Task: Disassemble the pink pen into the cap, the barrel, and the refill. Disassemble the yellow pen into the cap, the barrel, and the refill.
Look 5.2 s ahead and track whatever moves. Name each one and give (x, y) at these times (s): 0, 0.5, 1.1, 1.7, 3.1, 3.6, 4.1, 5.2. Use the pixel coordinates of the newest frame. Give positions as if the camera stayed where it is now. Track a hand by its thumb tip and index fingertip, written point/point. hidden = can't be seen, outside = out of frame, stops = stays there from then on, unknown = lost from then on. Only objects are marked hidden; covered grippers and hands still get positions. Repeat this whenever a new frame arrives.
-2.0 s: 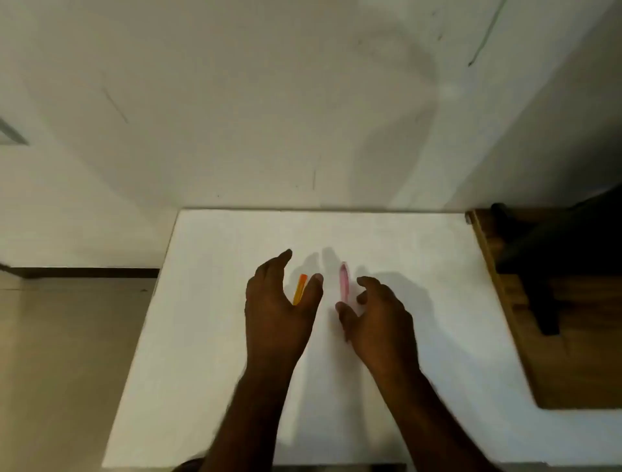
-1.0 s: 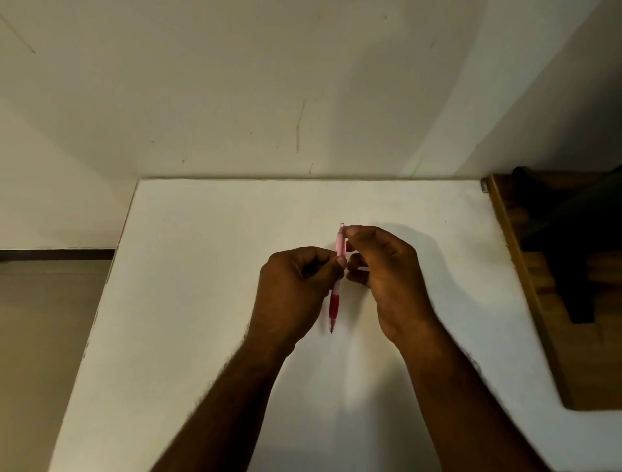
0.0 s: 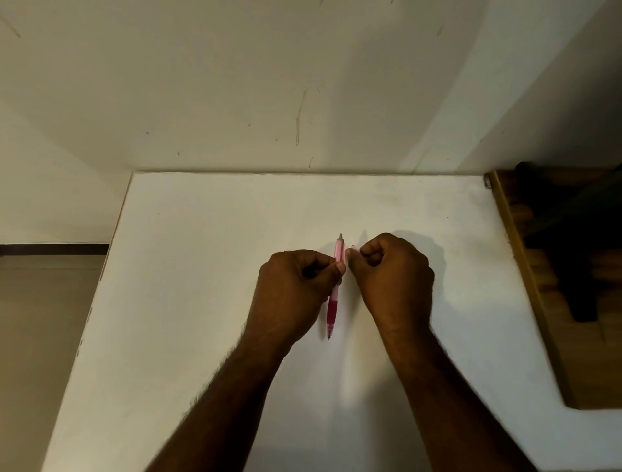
tiny gray eraser plug: (340, 236) (351, 240) (369, 245) hidden hidden hidden hidden hidden
yellow lead case: hidden hidden hidden hidden (317, 268) (295, 255) (302, 255) (299, 247)
small orange cap: (288, 255) (288, 255) (288, 255) (288, 255) (332, 255) hidden hidden (310, 278)
left hand: (342, 259)/(342, 273) (348, 267)/(349, 276) (351, 270)/(350, 283) (338, 264)/(342, 275) (330, 268)/(311, 222) (307, 252)/(283, 217) (313, 255)/(292, 216) (318, 246)/(303, 212)
right hand: (352, 244)/(365, 254) (352, 233)/(351, 241) (372, 238)/(376, 250) (335, 292)/(336, 265) (333, 250)/(338, 245) (308, 268)/(308, 264) (332, 237)/(329, 238) (346, 235)/(336, 227)

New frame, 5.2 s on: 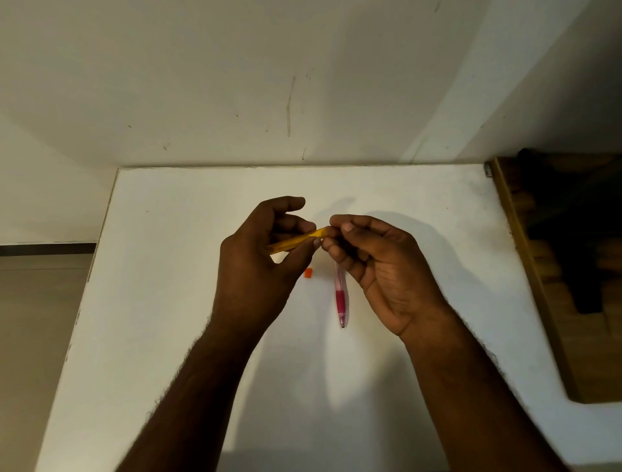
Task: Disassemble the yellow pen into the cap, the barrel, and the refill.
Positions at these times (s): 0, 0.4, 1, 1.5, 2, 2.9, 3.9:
yellow lead case: (296, 241) (297, 239) (298, 246) (305, 246) (304, 243) (296, 236) (283, 224)
thin pencil lead: hidden (330, 230) (337, 238) (342, 243) (341, 241) (331, 231) (381, 196)
left hand: (316, 240)/(300, 205) (315, 242)/(302, 203) (318, 252)/(305, 199) (317, 248)/(306, 201) (316, 243)/(303, 198) (312, 235)/(294, 192) (289, 226)/(279, 199)
right hand: (345, 227)/(334, 219) (339, 228)/(334, 222) (332, 242)/(326, 231) (348, 214)/(329, 223) (381, 191)/(328, 199) (346, 229)/(349, 212) (409, 197)/(426, 182)

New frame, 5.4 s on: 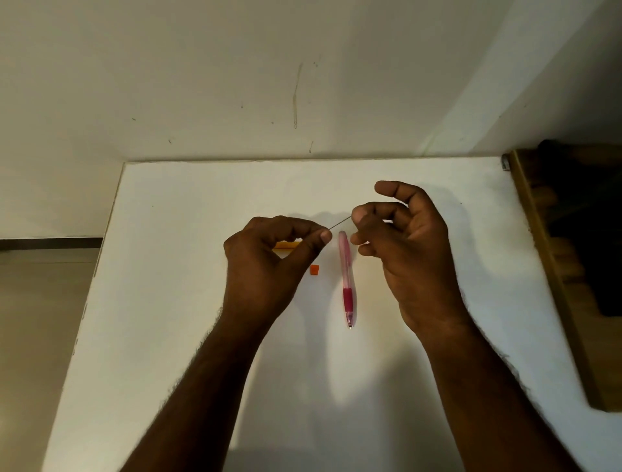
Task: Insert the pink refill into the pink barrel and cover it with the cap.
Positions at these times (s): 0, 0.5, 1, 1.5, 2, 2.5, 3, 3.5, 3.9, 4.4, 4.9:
pink mechanical pencil barrel: (346, 278) (346, 278) (331, 252) (321, 268) (328, 251) (332, 240) (312, 230) (313, 233) (311, 230) (309, 230) (313, 233)
thin pencil lead: (340, 223) (367, 212) (380, 204) (379, 206) (377, 206) (384, 195) (378, 198) (366, 205) hidden hidden hidden
left hand: (324, 230)/(322, 232) (353, 246)/(329, 256) (347, 262)/(330, 273) (331, 247)/(304, 254) (335, 245)/(321, 256) (342, 237)/(327, 238) (323, 228)/(316, 224) (324, 227)/(317, 224) (323, 224)/(316, 220) (320, 223)/(314, 218) (326, 228)/(318, 224)
right hand: (357, 211)/(375, 192) (384, 207)/(381, 207) (400, 199)/(396, 201) (397, 199)/(394, 202) (397, 198)/(392, 200) (405, 183)/(394, 190) (395, 187)/(387, 195) (381, 196)/(375, 198) (381, 192)/(362, 199) (416, 202)/(407, 205) (374, 238)/(369, 236)

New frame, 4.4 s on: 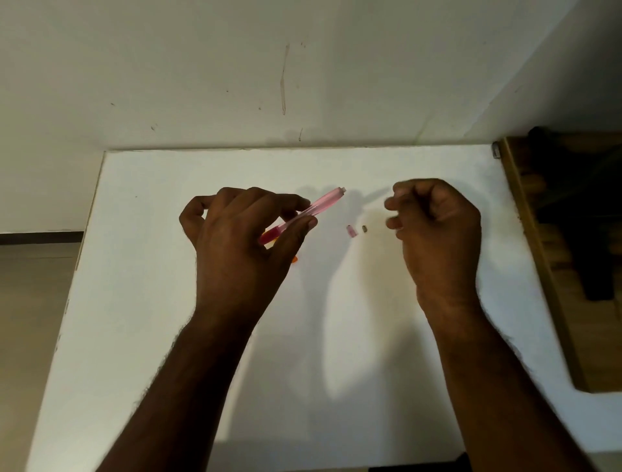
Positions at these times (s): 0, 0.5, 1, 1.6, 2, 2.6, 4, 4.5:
pink mechanical pencil barrel: (298, 218) (303, 222) (304, 223) (311, 228) (310, 228) (306, 227) stops
small translucent pink cap: (352, 231) (352, 231) (352, 231) (352, 231) (352, 231) (352, 231) (358, 197) (352, 201)
tiny gray eraser plug: (364, 229) (361, 229) (368, 203) (360, 201) (360, 201) (350, 203) (345, 200) hidden
left hand: (310, 210)/(303, 206) (316, 216)/(308, 212) (318, 218)/(310, 213) (325, 222)/(315, 217) (323, 223)/(315, 217) (318, 221)/(312, 216) stops
right hand: (406, 189)/(398, 192) (365, 226)/(360, 224) (375, 203)/(378, 192) (367, 202)/(371, 189) (366, 202)/(369, 188) (359, 203)/(364, 189) (363, 202)/(359, 189) (362, 204)/(356, 192)

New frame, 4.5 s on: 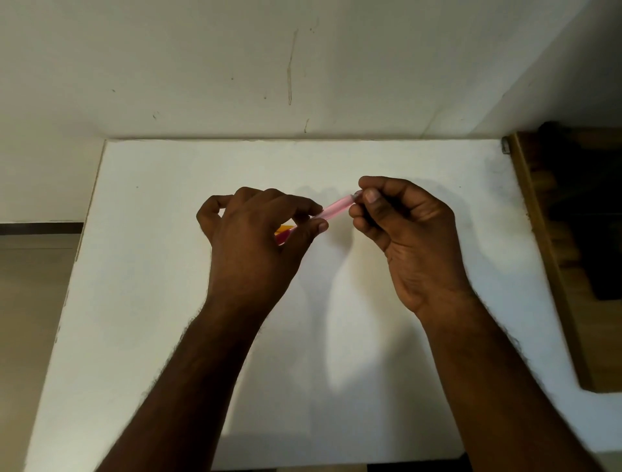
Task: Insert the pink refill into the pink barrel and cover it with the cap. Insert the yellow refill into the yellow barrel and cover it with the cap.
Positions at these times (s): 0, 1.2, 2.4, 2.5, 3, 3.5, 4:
pink mechanical pencil barrel: (312, 219) (350, 240) (348, 255) stops
small translucent pink cap: (360, 194) (352, 183) (346, 199) (346, 199) hidden hidden hidden
yellow lead case: (284, 229) (284, 229) (284, 229) (284, 229) (278, 228) (307, 211) (306, 210)
small orange cap: hidden (293, 252) hidden hidden (331, 212) (347, 191) (338, 200)
left hand: (323, 212)/(316, 209) (297, 195)/(301, 200) (271, 204)/(264, 194) (271, 206)/(264, 194) (287, 225)/(281, 218) (318, 210)/(309, 204) (316, 207)/(308, 203)
right hand: (370, 197)/(364, 184) (350, 208)/(360, 201) (289, 246)/(294, 244) (291, 244)/(297, 242) (334, 214)/(339, 211) (349, 198)/(351, 183) (346, 201)/(349, 191)

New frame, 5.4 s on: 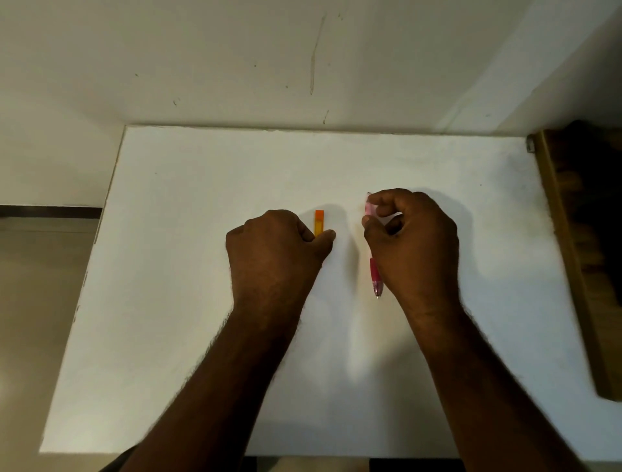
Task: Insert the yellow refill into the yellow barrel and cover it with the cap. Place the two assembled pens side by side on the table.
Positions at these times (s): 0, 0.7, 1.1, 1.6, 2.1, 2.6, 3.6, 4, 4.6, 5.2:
pink mechanical pencil barrel: (373, 253) (396, 203) (429, 196) (435, 197) (430, 196) (429, 197) (430, 199) (427, 197) (419, 195) (425, 190)
small translucent pink cap: (369, 196) (426, 148) (477, 163) (481, 166) (478, 167) (482, 168) (482, 164) (472, 164) (475, 161) (483, 154)
yellow lead case: (319, 232) (322, 254) (322, 254) hidden hidden hidden hidden hidden hidden hidden
left hand: (333, 226)/(308, 253) (322, 195)/(311, 220) (334, 190)/(317, 177) (336, 194)/(323, 180) (332, 195)/(320, 182) (332, 198)/(323, 186) (335, 199)/(325, 188) (335, 199)/(326, 188) (332, 198)/(326, 191) (332, 198)/(327, 194)
right hand: (368, 214)/(375, 199) (397, 183)/(388, 174) (476, 158)/(434, 201) (477, 160)/(435, 201) (473, 162)/(434, 198) (477, 164)/(436, 198) (476, 159)/(429, 196) (467, 160)/(425, 193) (470, 158)/(418, 185) (475, 154)/(416, 178)

